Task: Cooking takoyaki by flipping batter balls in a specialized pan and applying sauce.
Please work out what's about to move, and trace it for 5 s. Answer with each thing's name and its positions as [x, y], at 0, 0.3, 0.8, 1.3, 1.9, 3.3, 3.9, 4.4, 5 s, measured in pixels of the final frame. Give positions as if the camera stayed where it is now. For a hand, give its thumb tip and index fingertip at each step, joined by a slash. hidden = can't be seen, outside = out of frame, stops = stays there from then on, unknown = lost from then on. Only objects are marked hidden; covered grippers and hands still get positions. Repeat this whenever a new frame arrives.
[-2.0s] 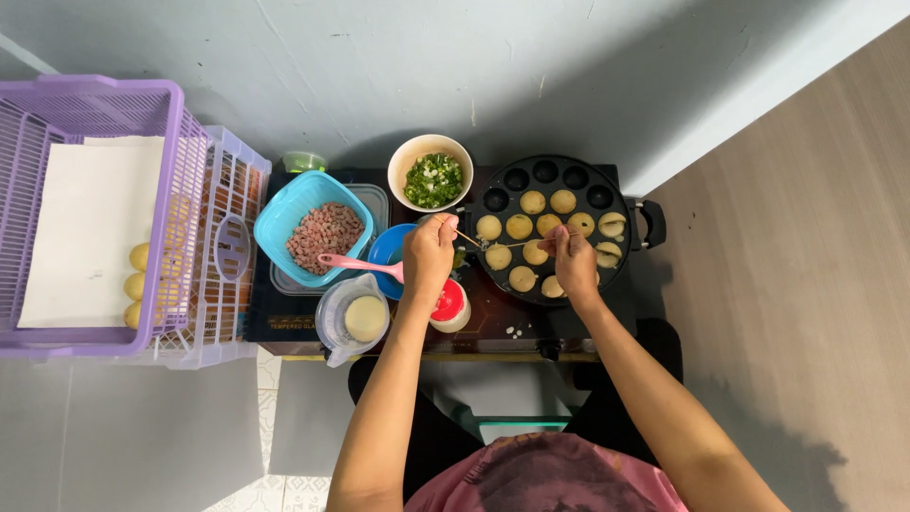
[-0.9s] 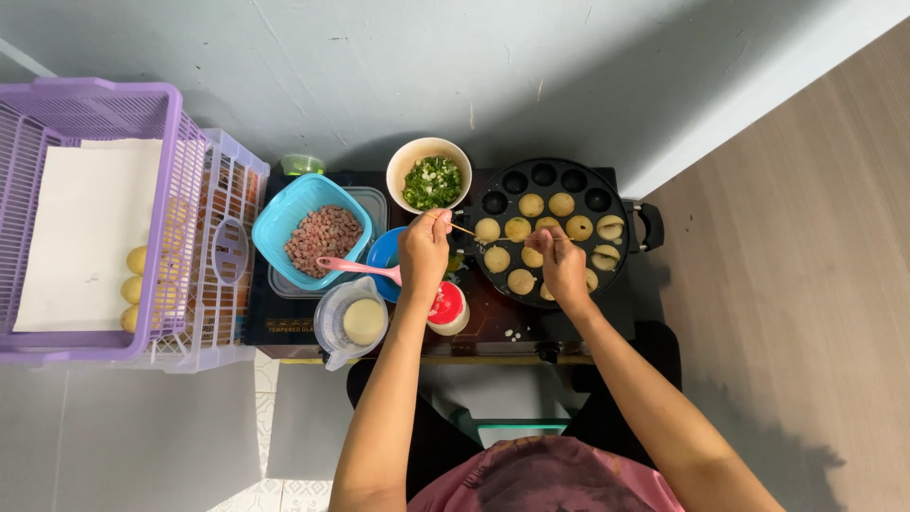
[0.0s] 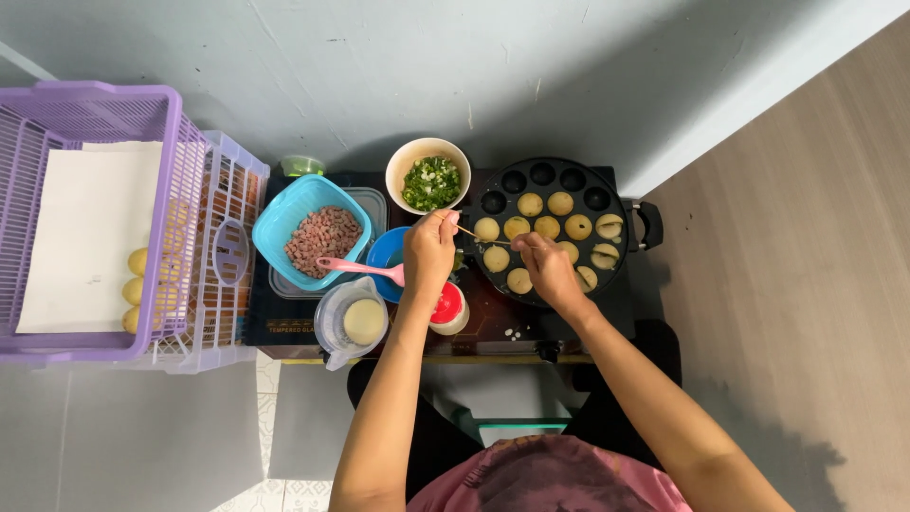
wooden skewer: [461, 228] [466, 231] [453, 229] [456, 230] [468, 231] [494, 292] [488, 302] [495, 298] [453, 298]
wooden skewer: [512, 243] [515, 240] [530, 239] [527, 241] [523, 236] [643, 288] [594, 290] [596, 287] [566, 313]
left hand: [455, 213]/[458, 217] [465, 215]/[465, 219] [446, 214]/[447, 219] [450, 216]/[452, 220] [468, 214]/[468, 218] [481, 291]/[484, 282] [479, 311]/[480, 299] [489, 307]/[491, 296] [434, 308]/[441, 298]
right hand: [518, 237]/[516, 246] [519, 236]/[518, 239] [547, 226]/[534, 235] [542, 231]/[530, 238] [522, 226]/[526, 247] [670, 278]/[640, 286] [617, 283]/[596, 289] [621, 283]/[601, 288] [569, 292]/[554, 309]

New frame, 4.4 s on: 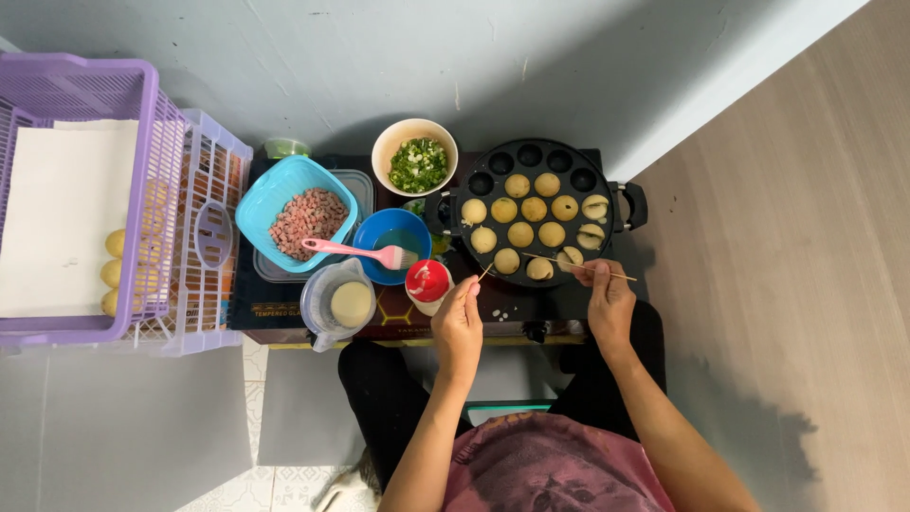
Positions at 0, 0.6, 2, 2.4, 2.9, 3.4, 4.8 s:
wooden skewer: [481, 277] [438, 275] [483, 289] [512, 287] stops
wooden skewer: [580, 266] [551, 292] hidden [681, 321] [692, 303] [695, 295] [690, 289]
squeeze bottle with red cap: [428, 286] [428, 286] [617, 298] [615, 303] [623, 294] stops
left hand: [475, 286]/[477, 276] [420, 285]/[426, 276] [464, 286]/[472, 283] [502, 284]/[507, 280] [498, 287]/[503, 281] stops
right hand: [604, 262]/[586, 268] [554, 271]/[539, 288] [606, 328]/[624, 269] [611, 331]/[617, 279] [611, 323]/[615, 275] stops

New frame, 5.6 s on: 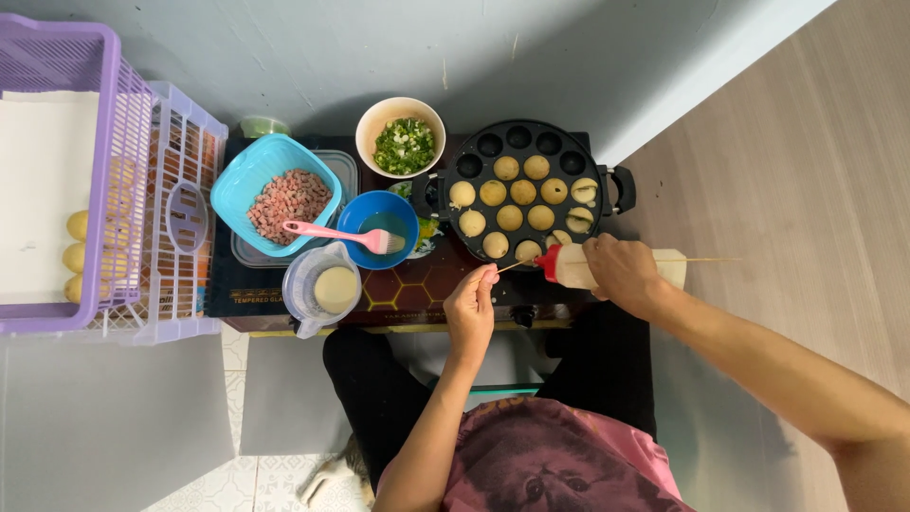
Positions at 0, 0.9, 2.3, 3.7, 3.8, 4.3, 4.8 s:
wooden skewer: [500, 270] [501, 269] [423, 260] [499, 258] stops
wooden skewer: [668, 259] [665, 262] [527, 311] [610, 239] [611, 238] [610, 238] [605, 242]
squeeze bottle with red cap: [614, 267] [614, 266] [432, 276] stops
left hand: [487, 272]/[493, 265] [490, 271]/[494, 265] [386, 289]/[397, 275] [486, 256]/[490, 251] stops
right hand: [598, 293]/[602, 250] [598, 294]/[604, 251] [528, 278]/[506, 277] [631, 226]/[608, 236] [633, 226]/[609, 236] [631, 225]/[610, 238] [624, 228]/[603, 244]

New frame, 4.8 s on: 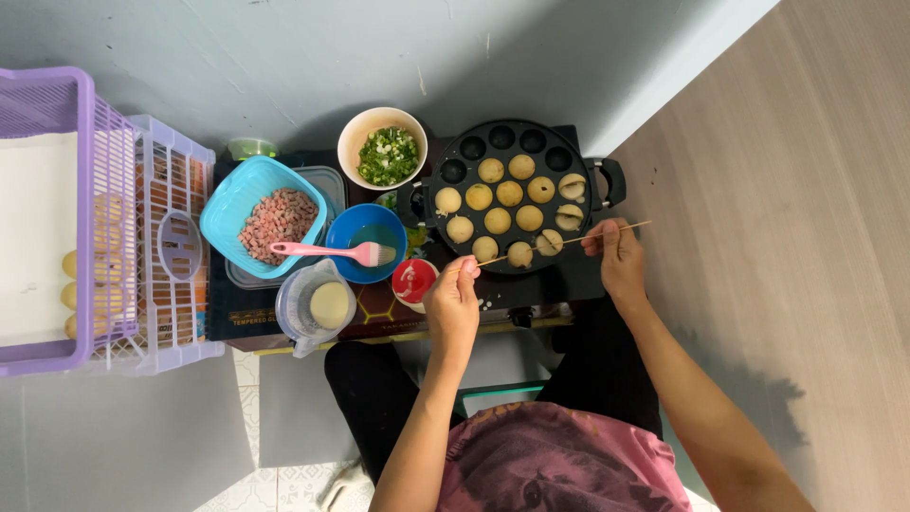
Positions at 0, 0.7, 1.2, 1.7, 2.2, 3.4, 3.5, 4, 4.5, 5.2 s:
wooden skewer: [482, 265] [483, 266] [518, 246] [522, 239] [507, 248] [309, 348] [309, 342] [462, 259] [482, 249] [468, 253]
wooden skewer: [594, 236] [621, 250] [638, 252] [625, 249] [633, 253] [329, 349] [331, 342] [477, 265] [490, 255] [486, 257]
squeeze bottle with red cap: [415, 284] [415, 284] [415, 284] [415, 284] [415, 284] [419, 288] [434, 293] [636, 269] [643, 261] [641, 253]
left hand: [470, 262]/[474, 256] [471, 265]/[475, 259] [510, 243]/[513, 238] [518, 234]/[518, 229] [498, 242]/[500, 234] [319, 350]/[331, 338] [319, 343]/[330, 330] [476, 260]/[482, 248] [489, 252]/[497, 240] [480, 254]/[485, 242]
right hand: [613, 220]/[593, 238] [652, 238]/[624, 249] [672, 246]/[646, 254] [657, 245]/[630, 251] [673, 241]/[640, 253] [403, 314]/[423, 263] [418, 321]/[438, 266] [615, 298]/[630, 241] [621, 286]/[620, 234] [626, 275]/[613, 229]

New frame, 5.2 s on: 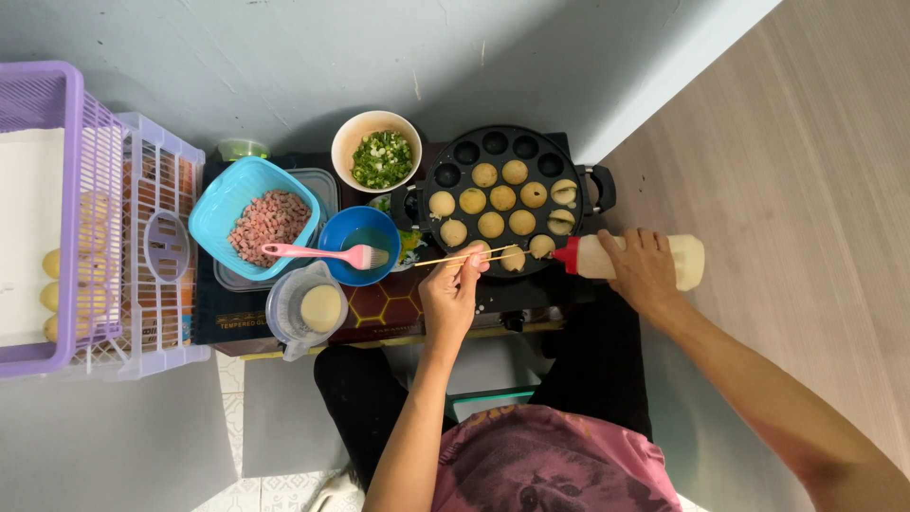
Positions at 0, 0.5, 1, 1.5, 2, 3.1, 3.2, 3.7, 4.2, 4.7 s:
wooden skewer: [464, 256] [466, 256] [465, 256] [464, 258] [460, 258] [330, 260] [326, 263] [399, 252] [466, 245] [517, 240]
wooden skewer: [481, 260] [480, 260] [480, 261] [479, 263] [475, 263] [356, 255] [352, 257] [406, 255] [569, 245] [633, 224]
squeeze bottle with red cap: [630, 259] [627, 256] [627, 256] [625, 254] [623, 256] [462, 312] [435, 306] [423, 287] stops
left hand: [475, 257]/[480, 245] [476, 257]/[481, 245] [477, 257]/[483, 246] [477, 258]/[483, 248] [475, 259]/[481, 247] [342, 256]/[347, 242] [338, 260]/[343, 246] [409, 246]/[418, 236] [560, 249]/[565, 253] [510, 230]/[516, 224]
right hand: [615, 280]/[603, 235] [613, 274]/[599, 233] [612, 269]/[599, 233] [611, 257]/[596, 233] [611, 258]/[597, 233] [451, 337]/[463, 281] [424, 335]/[438, 276] [428, 318]/[441, 264] [555, 260]/[559, 258] [607, 228]/[602, 230]

